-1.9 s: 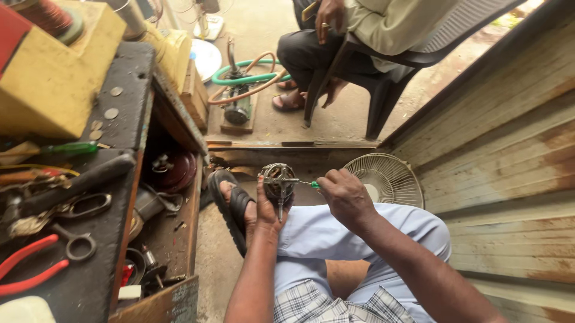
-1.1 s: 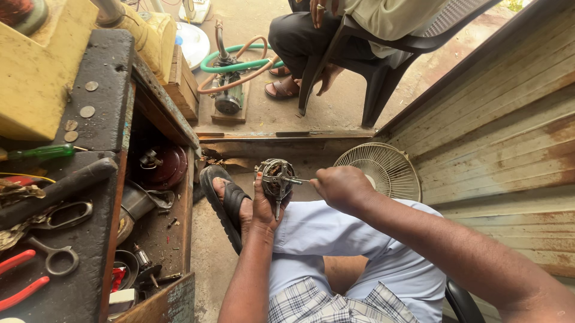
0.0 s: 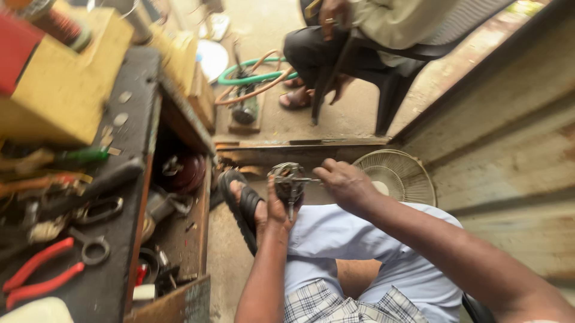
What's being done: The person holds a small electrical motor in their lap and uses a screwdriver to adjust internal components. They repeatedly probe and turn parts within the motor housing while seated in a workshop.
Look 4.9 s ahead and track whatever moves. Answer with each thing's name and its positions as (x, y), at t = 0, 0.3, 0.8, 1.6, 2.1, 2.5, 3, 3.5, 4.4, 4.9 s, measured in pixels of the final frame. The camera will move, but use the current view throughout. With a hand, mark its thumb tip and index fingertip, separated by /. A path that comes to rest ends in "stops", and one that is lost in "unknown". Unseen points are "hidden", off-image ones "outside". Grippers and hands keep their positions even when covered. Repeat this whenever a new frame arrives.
small electric motor: (288, 183) (286, 181) (295, 179) (316, 172) (322, 179) (322, 177) (322, 177) (319, 170) (322, 173) (321, 175)
green-handled screwdriver: (319, 180) (329, 178) (338, 180) (348, 175) (352, 184) (354, 183) (347, 180) (346, 174) (350, 176) (351, 178)
left hand: (270, 178)/(287, 174) (269, 174)/(287, 171) (280, 170)/(296, 172) (299, 165)/(315, 163) (304, 173)/(323, 169) (304, 172)/(323, 168) (304, 170)/(323, 168) (304, 163)/(316, 159) (305, 163)/(326, 160) (304, 167)/(323, 166)
right hand: (325, 182)/(320, 173) (326, 179)/(334, 163) (341, 178)/(347, 168) (354, 176)/(364, 181) (354, 181)/(364, 185) (354, 183)/(362, 184) (350, 180)/(359, 184) (350, 174)/(359, 175) (350, 177)/(357, 172) (354, 182)/(355, 177)

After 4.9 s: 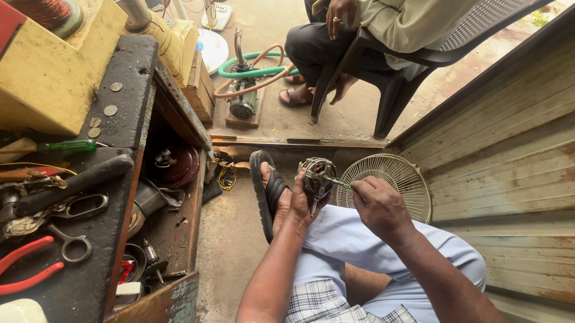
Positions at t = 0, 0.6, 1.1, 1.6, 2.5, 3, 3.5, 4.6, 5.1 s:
small electric motor: (317, 179) (307, 181) (296, 183) (299, 184) (301, 185) (300, 184) (300, 184) (294, 182) (293, 180)
green-handled screwdriver: (349, 187) (340, 185) (381, 161) (341, 202) (313, 195) (314, 195) (315, 194) (312, 187) (306, 181)
left hand: (301, 170)/(321, 169) (289, 175)/(309, 173) (276, 177)/(297, 173) (278, 179)/(299, 176) (281, 181)/(301, 178) (280, 180)/(301, 178) (281, 180)/(302, 178) (277, 176)/(294, 173) (278, 173)/(297, 172)
right hand: (352, 191)/(353, 186) (343, 190)/(344, 175) (385, 167)/(401, 153) (346, 208)/(359, 189) (315, 203)/(318, 185) (316, 203)/(320, 186) (317, 202)/(321, 186) (317, 198)/(314, 179) (312, 195)/(306, 184)

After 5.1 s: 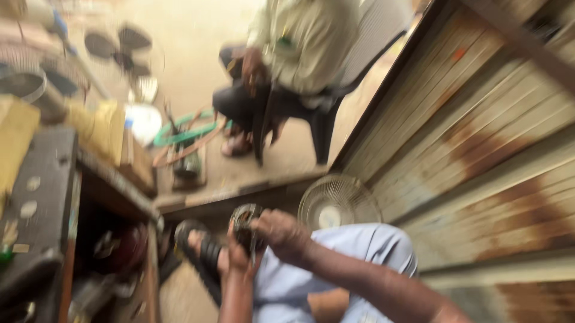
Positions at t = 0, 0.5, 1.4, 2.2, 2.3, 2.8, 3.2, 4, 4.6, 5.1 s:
green-handled screwdriver: (252, 224) (258, 226) (256, 224) (295, 179) (306, 156) (331, 74) (306, 137) (323, 143) (339, 139) (323, 198)
right hand: (261, 236)/(252, 227) (257, 233)/(271, 232) (262, 230)/(257, 211) (286, 180)/(287, 157) (298, 154)/(304, 126) (315, 70)/(338, 34) (295, 136)/(298, 99) (309, 144)/(315, 111) (321, 131)/(325, 113) (325, 199)/(320, 193)

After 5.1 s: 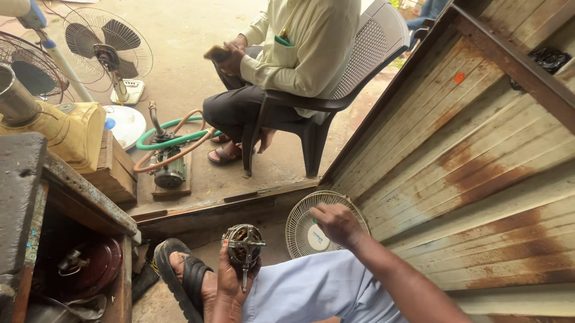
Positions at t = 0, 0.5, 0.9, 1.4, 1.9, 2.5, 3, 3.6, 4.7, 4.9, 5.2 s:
small electric motor: (243, 246) (243, 246) (243, 246) (243, 245) (244, 247) (238, 250) (238, 247) (254, 240) (263, 240) (265, 240) (268, 241)
green-handled screwdriver: (315, 218) (316, 229) (316, 228) hidden hidden (305, 225) (303, 223) (313, 224) (330, 222) (296, 255) (287, 254)
left hand: (224, 244)/(243, 239) (223, 243)/(244, 238) (223, 242)/(245, 239) (222, 242)/(245, 238) (224, 243)/(243, 237) (218, 246)/(237, 239) (217, 244)/(238, 238) (235, 235)/(254, 232) (243, 238)/(263, 234) (246, 236)/(267, 233) (248, 238)/(269, 235)
right hand: (317, 219)/(313, 213) (318, 231)/(318, 228) (319, 227)/(315, 222) (326, 213)/(313, 204) unknown

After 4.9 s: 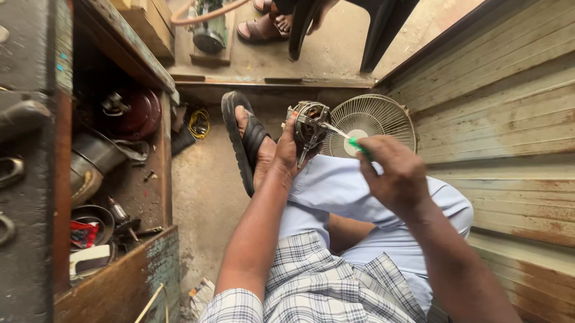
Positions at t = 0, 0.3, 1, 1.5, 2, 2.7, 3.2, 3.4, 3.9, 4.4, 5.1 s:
green-handled screwdriver: (354, 142) (341, 140) (337, 140) (330, 126) (332, 125) (329, 125) (333, 121) (325, 121) (322, 119) (314, 120) (311, 120)
right hand: (361, 153)/(362, 140) (345, 150)/(347, 138) (340, 150)/(342, 138) (332, 133)/(333, 119) (339, 126)/(344, 112) (326, 128)/(335, 109) (325, 124)/(335, 96) (323, 131)/(329, 99) (321, 127)/(324, 105) (323, 132)/(317, 115) (326, 138)/(324, 129)

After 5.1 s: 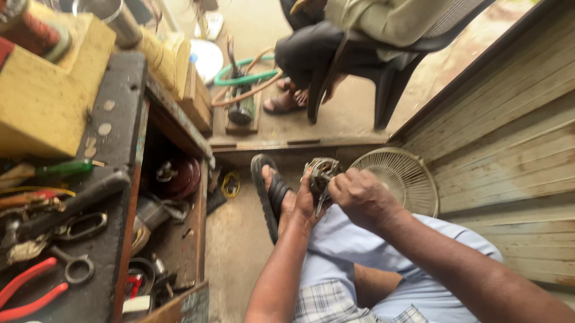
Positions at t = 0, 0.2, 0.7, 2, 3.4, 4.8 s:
green-handled screwdriver: (329, 178) (331, 176) (329, 176) (327, 175) (331, 183) (365, 153)
left hand: (306, 170)/(329, 171) (306, 169)/(327, 170) (306, 166)/(322, 166) (305, 166)/(321, 168) (298, 172)/(314, 167) (295, 169)/(316, 169)
right hand: (344, 193)/(341, 185) (344, 185)/(344, 183) (343, 189)/(342, 184) (343, 187)/(342, 183) (336, 199)/(342, 193) (361, 163)/(365, 147)

